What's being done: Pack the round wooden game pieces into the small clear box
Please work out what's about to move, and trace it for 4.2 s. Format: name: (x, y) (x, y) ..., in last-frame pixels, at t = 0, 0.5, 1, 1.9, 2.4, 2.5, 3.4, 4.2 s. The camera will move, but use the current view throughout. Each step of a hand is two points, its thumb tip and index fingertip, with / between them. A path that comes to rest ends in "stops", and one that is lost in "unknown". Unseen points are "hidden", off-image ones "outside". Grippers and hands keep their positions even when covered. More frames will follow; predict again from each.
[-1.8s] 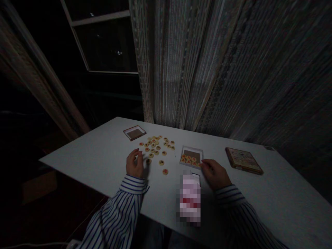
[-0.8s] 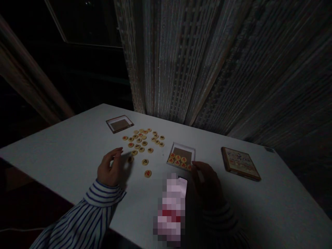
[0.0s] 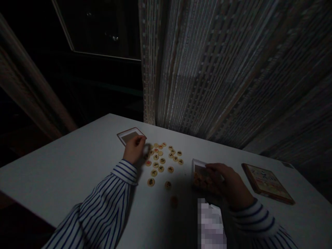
round wooden game piece with red character: (160, 154) (160, 154) (160, 154) (161, 153) (164, 148) (164, 147) (162, 146) (168, 142)
right hand: (209, 171)/(205, 169) (178, 158)/(176, 155) (163, 155)/(162, 152) (161, 155)/(159, 152) (164, 151)/(161, 148) (164, 149)/(161, 148) (162, 148)/(162, 144) (168, 147)/(166, 141)

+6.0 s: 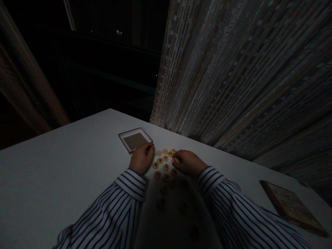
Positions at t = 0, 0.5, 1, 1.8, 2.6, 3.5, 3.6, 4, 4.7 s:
round wooden game piece with red character: (164, 151) (164, 151) (164, 151) (163, 151) (164, 144) (163, 143) (161, 144) (161, 145) (159, 146)
left hand: (153, 147)/(154, 145) (154, 147)/(155, 146) (153, 146)/(155, 144) (153, 146)/(156, 144) (153, 146)/(156, 145) (159, 150)/(159, 146) (160, 151)/(160, 147) (161, 151)/(162, 145) (160, 147)/(159, 143)
right hand: (174, 163)/(173, 160) (174, 163)/(173, 158) (169, 153)/(168, 149) (165, 154)/(162, 150) (166, 147)/(162, 143) (164, 146)/(163, 143) (163, 147)/(163, 143) (163, 148)/(163, 145) (162, 150)/(161, 146)

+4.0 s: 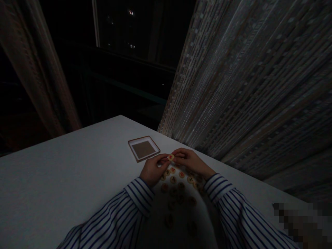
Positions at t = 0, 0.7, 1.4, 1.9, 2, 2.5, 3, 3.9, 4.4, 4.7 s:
round wooden game piece with red character: (171, 157) (170, 158) (168, 160) (174, 167) (176, 171) (195, 180) (250, 206) (301, 215) (291, 212) (275, 207)
left hand: (170, 162)/(170, 156) (171, 159)/(168, 154) (171, 159)/(167, 156) (176, 166)/(169, 163) (180, 171)/(171, 167) (197, 180)/(186, 171) (249, 208)/(227, 190) (288, 204)/(274, 199) (287, 207)/(271, 201) (263, 201)/(254, 193)
right hand: (173, 160)/(172, 156) (172, 162)/(170, 158) (177, 165)/(173, 160) (202, 175)/(196, 166) (213, 180)/(207, 170) (265, 201)/(254, 187) (287, 223)/(271, 204) (287, 219)/(276, 202) (277, 212)/(266, 200) (268, 211)/(260, 200)

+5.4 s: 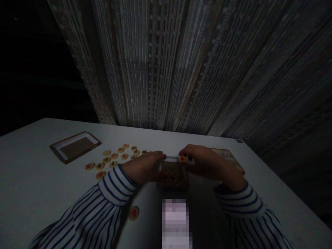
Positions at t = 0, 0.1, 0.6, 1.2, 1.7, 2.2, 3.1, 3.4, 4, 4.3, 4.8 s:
round wooden game piece with red character: (183, 159) (182, 162) (183, 168) (182, 171) hidden hidden hidden hidden hidden hidden hidden
left hand: (161, 177)/(167, 157) (160, 183)/(168, 158) (158, 189)/(166, 158) stops
right hand: (184, 163)/(180, 159) (184, 165)/(180, 163) (186, 173)/(182, 172) (184, 173)/(182, 173) (185, 171)/(183, 172) (185, 172)/(183, 174) (185, 171)/(181, 173) (186, 172)/(181, 173) (185, 171)/(181, 173) (185, 171)/(182, 174) (184, 171)/(178, 172)

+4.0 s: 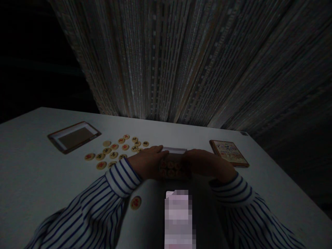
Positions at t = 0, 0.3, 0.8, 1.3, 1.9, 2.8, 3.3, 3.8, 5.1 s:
right hand: (188, 163)/(184, 165) (188, 162)/(185, 165) (187, 162)/(181, 164) (185, 164)/(180, 165) (185, 164)/(180, 165) (177, 164)/(177, 165) (177, 165)/(175, 165) (179, 164)/(177, 165) (194, 135)/(189, 127)

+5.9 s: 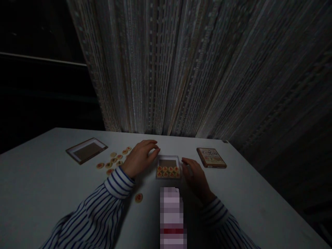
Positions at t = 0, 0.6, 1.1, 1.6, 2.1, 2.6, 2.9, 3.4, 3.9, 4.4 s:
left hand: (158, 150)/(159, 149) (136, 167)/(139, 168) (132, 166)/(134, 167) (136, 169)/(137, 170) (108, 159)/(111, 159) (97, 148)/(101, 149) (99, 154)/(102, 154) (100, 156)/(104, 155) stops
right hand: (184, 166)/(180, 160) (187, 168)/(181, 164) (183, 169)/(180, 165) (182, 170)/(179, 166) (178, 169)/(176, 166) (157, 164)/(156, 164) (149, 158)/(147, 158) (134, 148)/(133, 147) (124, 147)/(124, 147) (110, 154)/(111, 153)

